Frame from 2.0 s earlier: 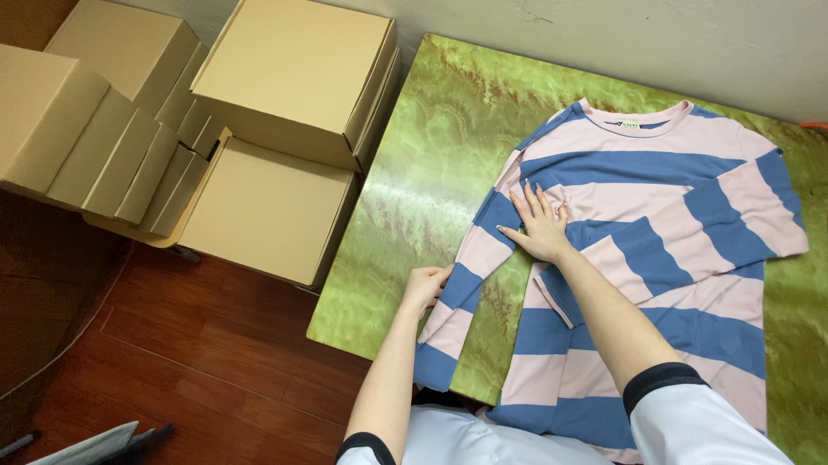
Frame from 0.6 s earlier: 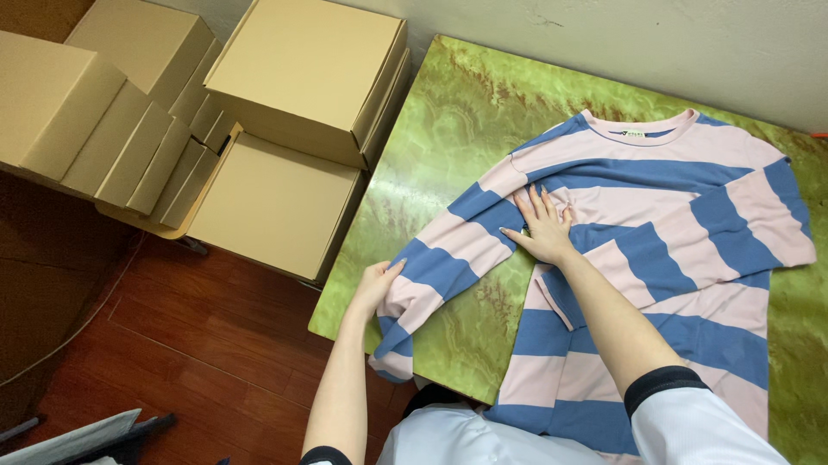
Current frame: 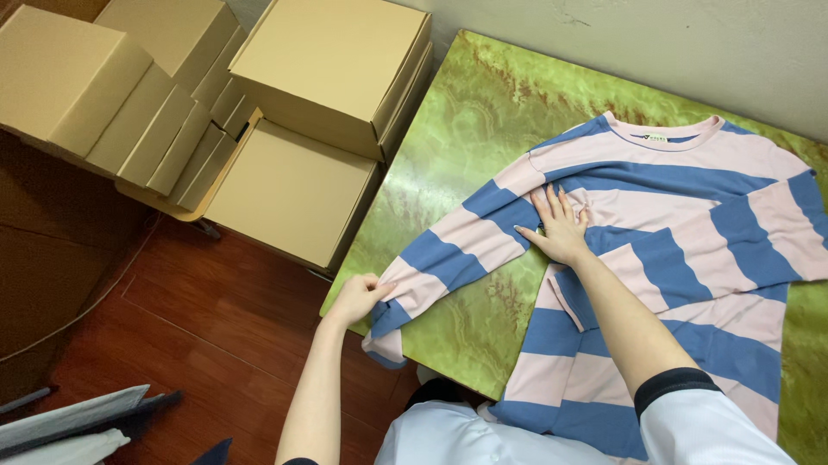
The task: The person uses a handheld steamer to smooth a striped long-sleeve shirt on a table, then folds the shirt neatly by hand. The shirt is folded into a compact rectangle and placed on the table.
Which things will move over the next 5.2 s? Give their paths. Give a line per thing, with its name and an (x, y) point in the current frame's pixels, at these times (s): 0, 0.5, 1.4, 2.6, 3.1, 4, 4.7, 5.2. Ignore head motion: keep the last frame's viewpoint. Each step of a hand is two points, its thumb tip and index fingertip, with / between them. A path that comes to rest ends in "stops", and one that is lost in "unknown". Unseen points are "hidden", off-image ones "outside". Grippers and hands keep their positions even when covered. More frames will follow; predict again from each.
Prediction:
pink and blue striped long-sleeve shirt: (653, 278) (652, 278) (650, 281) (677, 339) (729, 368) (674, 251) (681, 247) (674, 258)
left hand: (393, 291)/(384, 300) (388, 302)/(378, 307) (339, 355)/(333, 360) (422, 323)/(421, 322) (458, 297)/(475, 280) (531, 152)/(552, 152) (555, 115)/(547, 122) (573, 101)/(580, 109)
right hand: (521, 228)/(532, 195) (520, 228)/(531, 196) (519, 226)/(531, 193) (443, 370)/(430, 341) (611, 417)/(602, 431) (816, 348)/(798, 330) outside outside/(815, 430)

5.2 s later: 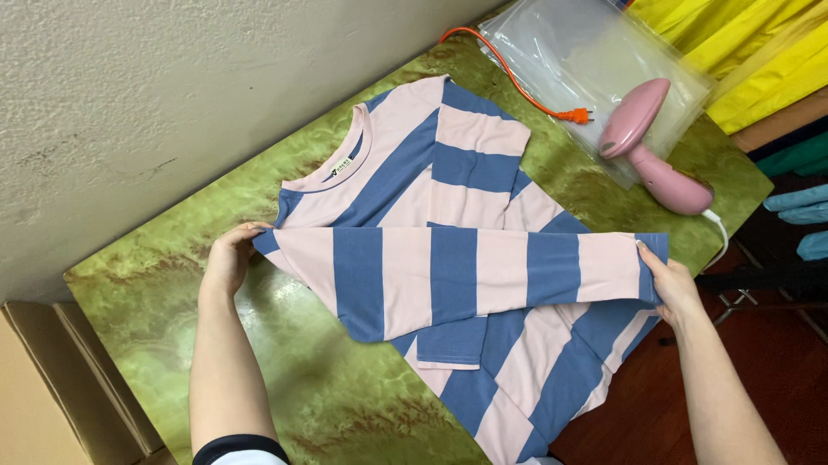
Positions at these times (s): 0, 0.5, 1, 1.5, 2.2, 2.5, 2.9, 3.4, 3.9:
left hand: (257, 233)/(271, 228) (300, 220)/(275, 203) (317, 220)/(308, 221) (305, 217)/(293, 206) (381, 306)/(380, 284) (387, 321)/(383, 304) (355, 312)/(354, 312) (360, 318)/(358, 280) (339, 320)/(347, 279)
right hand: (638, 246)/(632, 253) (603, 248)/(611, 254) (614, 246)/(612, 248) (605, 253)/(606, 256) (602, 249)/(603, 255) (600, 248)/(602, 254) (610, 245)/(612, 246) (595, 251)/(597, 254) (604, 262)/(605, 260)

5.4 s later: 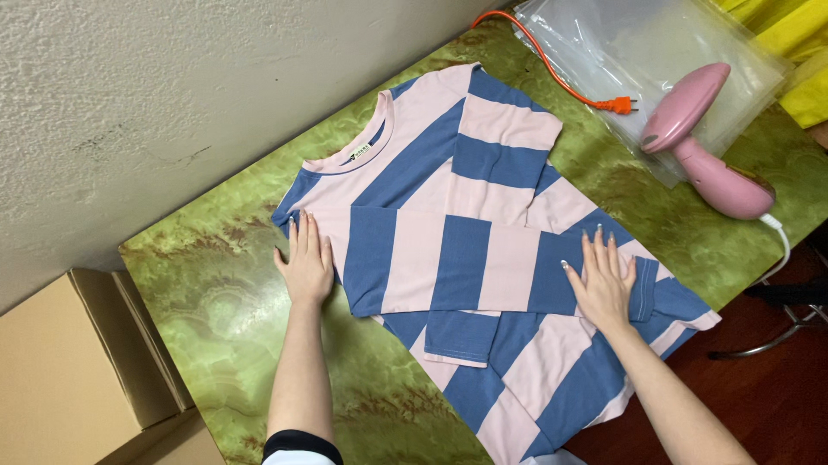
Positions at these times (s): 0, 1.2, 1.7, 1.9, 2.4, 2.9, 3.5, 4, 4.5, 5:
pink and blue striped long-sleeve shirt: (479, 256) (484, 263) (484, 268) (482, 274) (503, 283) (517, 268) (466, 225) (465, 226) (461, 227) (471, 220)
left hand: (327, 239)/(313, 216) (340, 235)/(315, 217) (397, 289)/(375, 264) (410, 318)/(381, 294) (463, 363)/(430, 349) (492, 257)/(482, 249) (477, 69)/(470, 66) (478, 77)/(468, 67) (464, 78)/(457, 80) (462, 50)/(453, 53)
right hand: (565, 266)/(584, 237) (596, 273)/(620, 246) (561, 272)/(575, 241) (562, 273)/(576, 242) (569, 284)/(576, 247) (560, 191)/(559, 176) (520, 137)/(519, 105) stops

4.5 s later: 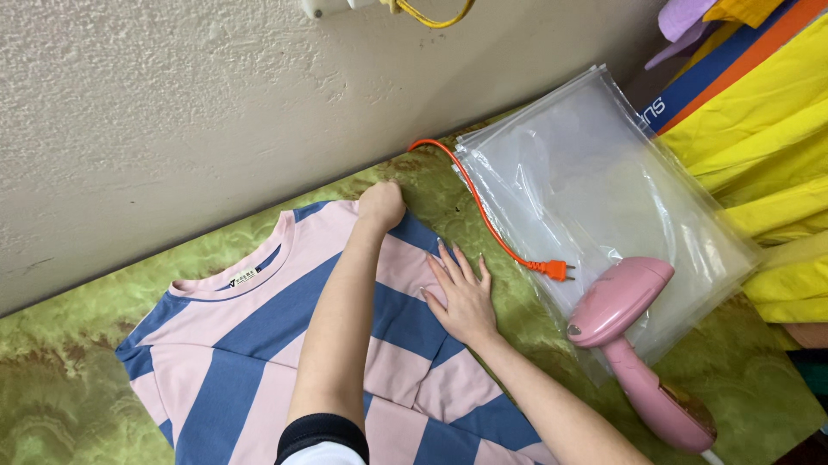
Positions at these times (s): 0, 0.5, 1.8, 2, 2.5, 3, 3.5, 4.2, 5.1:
pink and blue striped long-sleeve shirt: (343, 387) (346, 391) outside outside outside outside outside outside outside
left hand: (397, 197)/(392, 195) (387, 176)/(378, 176) outside outside outside outside outside outside outside
right hand: (422, 292)/(427, 257) (423, 293)/(429, 258) outside/(503, 428) outside outside outside outside outside outside

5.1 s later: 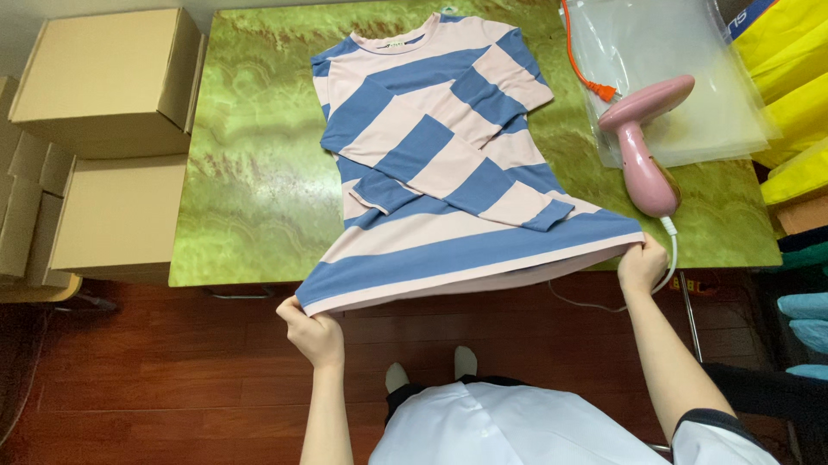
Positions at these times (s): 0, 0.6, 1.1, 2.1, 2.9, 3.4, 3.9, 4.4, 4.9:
pink and blue striped long-sleeve shirt: (446, 168) (453, 176) (457, 165) (430, 98) (413, 72) (410, 64) (416, 77) (425, 79) (427, 91)
left hand: (306, 309)/(300, 300) (325, 331)/(313, 342) (326, 297)/(322, 320) (281, 100)/(276, 105) (322, 42)/(305, 25) (325, 44)/(303, 27) (336, 83)/(314, 78) (357, 149)/(343, 162) (335, 164)/(335, 171)
right hand: (637, 238)/(627, 235) (647, 242)/(638, 247) (644, 214)/(653, 222) (579, 39)/(588, 43) (482, 7)/outside (464, 25)/outside (518, 77)/(535, 60) (512, 113)/(524, 113) (532, 122)/(534, 126)

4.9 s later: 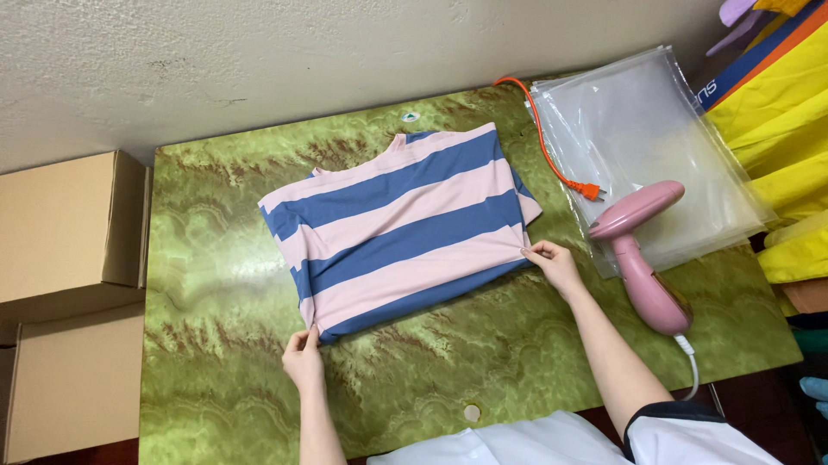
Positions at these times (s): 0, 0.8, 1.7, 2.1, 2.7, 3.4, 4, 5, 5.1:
pink and blue striped long-sleeve shirt: (405, 232) (409, 236) (413, 238) (417, 240) (420, 247) (422, 257) (424, 251) (410, 222) (411, 220)
left hand: (314, 328)/(316, 336) (312, 321)/(311, 326) (324, 355)/(324, 357) (297, 366)/(305, 367) (325, 350)/(326, 360) (289, 257)/(283, 276) (288, 230)/(290, 245) (266, 189)/(264, 210) (260, 185)/(258, 203)
right hand: (523, 252)/(527, 256) (523, 252)/(531, 264) (533, 269)/(539, 271) (550, 257)/(550, 262) (549, 256)/(552, 263) (509, 169)/(526, 169) (505, 146)/(512, 152) (516, 118)/(518, 128) (516, 117)/(517, 126)

